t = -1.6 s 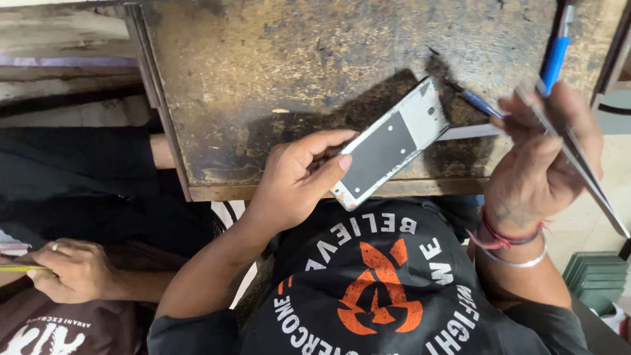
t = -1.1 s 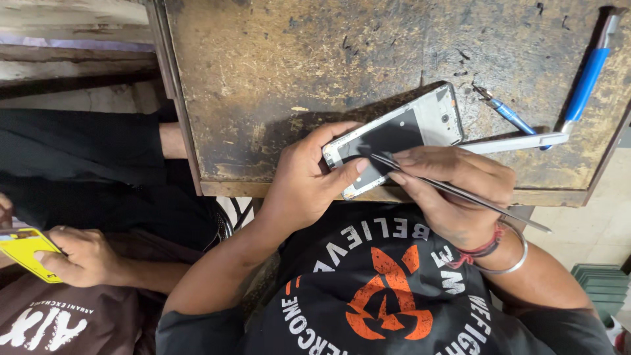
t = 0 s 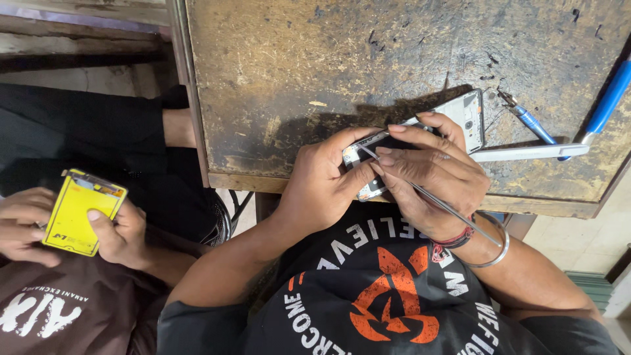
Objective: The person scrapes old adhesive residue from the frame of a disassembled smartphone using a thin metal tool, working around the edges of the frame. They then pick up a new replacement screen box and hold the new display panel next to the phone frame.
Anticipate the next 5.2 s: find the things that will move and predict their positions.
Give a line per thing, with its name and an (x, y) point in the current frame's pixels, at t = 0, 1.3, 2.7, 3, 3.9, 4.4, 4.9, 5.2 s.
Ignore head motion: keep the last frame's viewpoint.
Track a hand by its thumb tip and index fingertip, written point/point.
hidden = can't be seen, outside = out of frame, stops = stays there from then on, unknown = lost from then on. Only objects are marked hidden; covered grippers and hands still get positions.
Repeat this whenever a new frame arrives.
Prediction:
long metal tweezers: (434, 198) (438, 199) (445, 203) (433, 207) (438, 200) (455, 195) (495, 179) (478, 182)
right hand: (374, 165)/(384, 158) (376, 165)/(386, 162) (382, 165)/(396, 164) (375, 176)/(386, 171) (386, 165)/(400, 164) (401, 159)/(416, 158) (429, 143)/(445, 143) (418, 150)/(432, 148)

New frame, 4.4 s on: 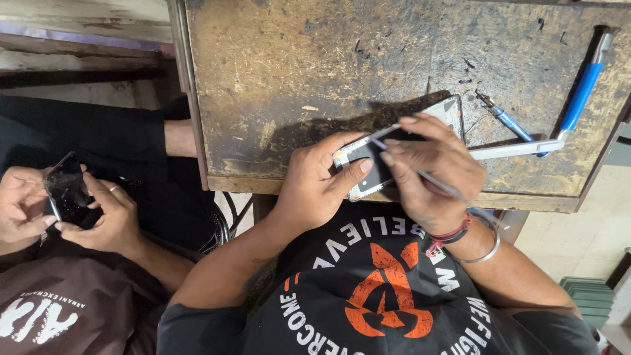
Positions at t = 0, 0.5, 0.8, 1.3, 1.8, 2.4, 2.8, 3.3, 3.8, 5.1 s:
silver and black smartphone frame: (398, 146) (398, 147) (398, 147) (397, 149) (400, 150) (402, 150) (399, 157) (393, 178) (387, 183) (394, 176)
long metal tweezers: (436, 181) (470, 166) (457, 169) (450, 169) (496, 157) (480, 162) (487, 173) (472, 197) (467, 200) (477, 195)
left hand: (370, 161)/(369, 137) (369, 162)/(368, 138) (371, 162)/(368, 138) (371, 164)/(370, 140) (366, 166)/(367, 142) (364, 167)/(368, 143) (364, 173)/(366, 148) (359, 188)/(362, 160) (356, 193)/(361, 164) (362, 189)/(365, 160)
right hand: (385, 151)/(399, 149) (411, 135)/(425, 135) (401, 142)/(414, 140) (403, 147)/(413, 144) (440, 129)/(449, 131) (431, 136)/(443, 134) (433, 141)/(441, 140) (422, 165)/(432, 166) (419, 166)/(429, 167) (431, 159)/(441, 161)

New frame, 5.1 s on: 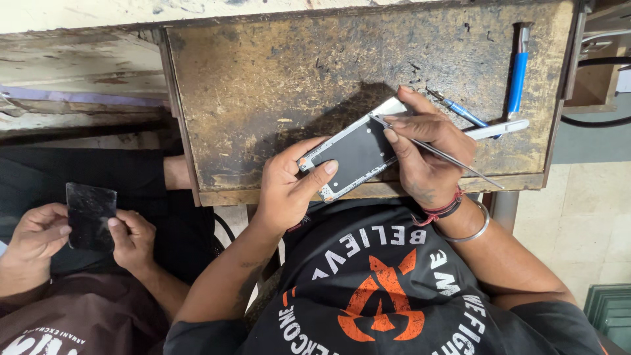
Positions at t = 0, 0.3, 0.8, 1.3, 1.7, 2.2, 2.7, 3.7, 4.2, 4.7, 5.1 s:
silver and black smartphone frame: (362, 148) (362, 147) (360, 145) (361, 144) (359, 147) (362, 147) (365, 143) (385, 158) (389, 184) (378, 182) (378, 164)
long metal tweezers: (438, 152) (441, 148) (440, 147) (442, 147) (439, 151) (443, 149) (465, 136) (501, 133) (487, 157) (467, 139) (467, 136)
left hand: (334, 165)/(336, 141) (333, 163)/(334, 140) (331, 163)/(332, 140) (331, 163)/(333, 139) (331, 164)/(331, 139) (331, 164)/(331, 139) (331, 164)/(331, 139) (347, 168)/(340, 138) (415, 154)/(410, 137) (387, 145)/(385, 135) (371, 150)/(360, 137)
right hand: (390, 125)/(399, 126) (392, 122)/(399, 122) (392, 118)/(401, 120) (392, 119)/(401, 120) (392, 122)/(401, 122) (398, 119)/(407, 120) (425, 103)/(434, 104) (457, 139)/(450, 127) (446, 160)/(441, 145) (435, 151)/(428, 139) (435, 143)/(425, 130)

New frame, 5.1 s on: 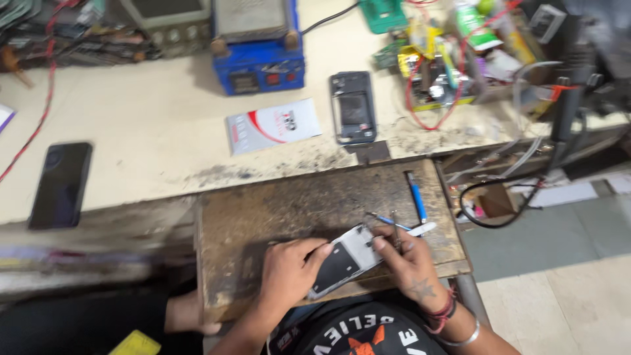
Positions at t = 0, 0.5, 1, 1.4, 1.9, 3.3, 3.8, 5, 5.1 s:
silver and black smartphone frame: (342, 261) (336, 273) (336, 255) (323, 252) (336, 253) (348, 253) stops
long metal tweezers: (396, 235) (384, 248) (405, 228) (394, 229) (398, 222) (411, 224) (408, 225) stops
left hand: (332, 248)/(325, 242) (343, 241)/(316, 254) (302, 246)/(301, 240) (281, 238)/(279, 234) (290, 256)/(286, 247) (305, 252)/(302, 244) (308, 257)/(300, 255) (298, 263)/(295, 260) (298, 262)/(297, 260)
right hand: (377, 242)/(370, 236) (366, 253)/(359, 244) (383, 234)/(375, 227) (377, 237)/(369, 232) (377, 234)/(370, 229) (390, 236)/(382, 229) (389, 239)/(381, 232) stops

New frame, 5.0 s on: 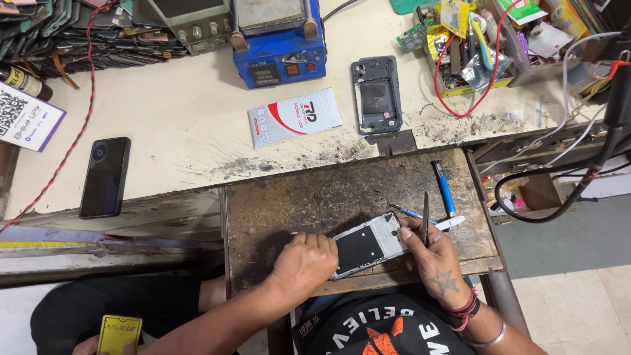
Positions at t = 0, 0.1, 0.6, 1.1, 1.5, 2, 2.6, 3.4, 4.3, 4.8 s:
silver and black smartphone frame: (366, 247) (367, 246) (366, 246) (366, 244) (365, 244) (366, 248) (369, 257) (380, 254) (371, 263) (376, 220)
long metal tweezers: (426, 219) (426, 218) (427, 218) (426, 216) (427, 215) (431, 217) (434, 221) (448, 217) (431, 220) (422, 172)
left hand: (316, 254)/(314, 250) (317, 253)/(315, 251) (320, 251)/(317, 251) (317, 250)/(316, 250) (327, 245)/(322, 244) (325, 247)/(323, 243) (348, 247)/(337, 246) (367, 237)/(357, 239) (395, 217)/(378, 223) (395, 188)/(389, 199)
right hand: (404, 231)/(398, 224) (405, 230)/(399, 223) (405, 229)/(399, 223) (405, 228)/(399, 221) (406, 227)/(399, 220) (408, 231)/(399, 225) (412, 236)/(400, 231) (422, 231)/(410, 226) (409, 233)/(398, 231) (406, 185)/(402, 186)

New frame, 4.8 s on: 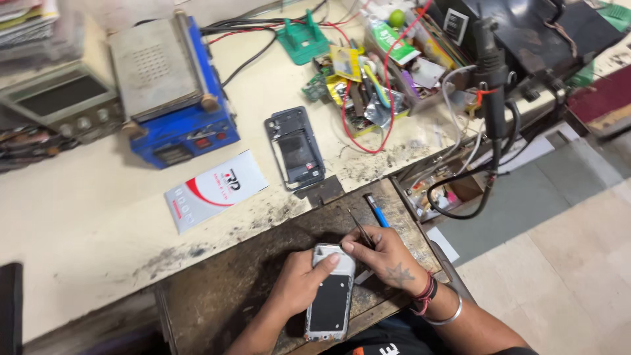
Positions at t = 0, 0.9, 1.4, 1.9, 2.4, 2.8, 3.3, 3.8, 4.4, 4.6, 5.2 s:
silver and black smartphone frame: (330, 292) (298, 265) (325, 251) (327, 249) (318, 256) (307, 258) (310, 257) stops
long metal tweezers: (361, 229) (354, 252) (387, 218) (382, 204) (384, 210) (427, 236) (341, 275) (329, 282) (324, 281) stops
left hand: (339, 257)/(338, 265) (263, 247)/(279, 242) (274, 238)/(301, 243) (294, 250)/(309, 234) (293, 252)/(307, 237) (280, 263)/(295, 239) (293, 264)/(303, 241) (297, 264)/(303, 241) (301, 265)/(303, 240) (304, 267)/(305, 239) (305, 271)/(307, 241)
right hand: (349, 247)/(346, 246) (341, 273)/(337, 267) (372, 231)/(365, 233) (363, 219)/(363, 218) (366, 221)/(361, 220) (422, 236)/(401, 232) (314, 268)/(314, 263) (300, 275)/(298, 269) (298, 276)/(295, 270) (293, 282)/(292, 274) (294, 285)/(293, 278)

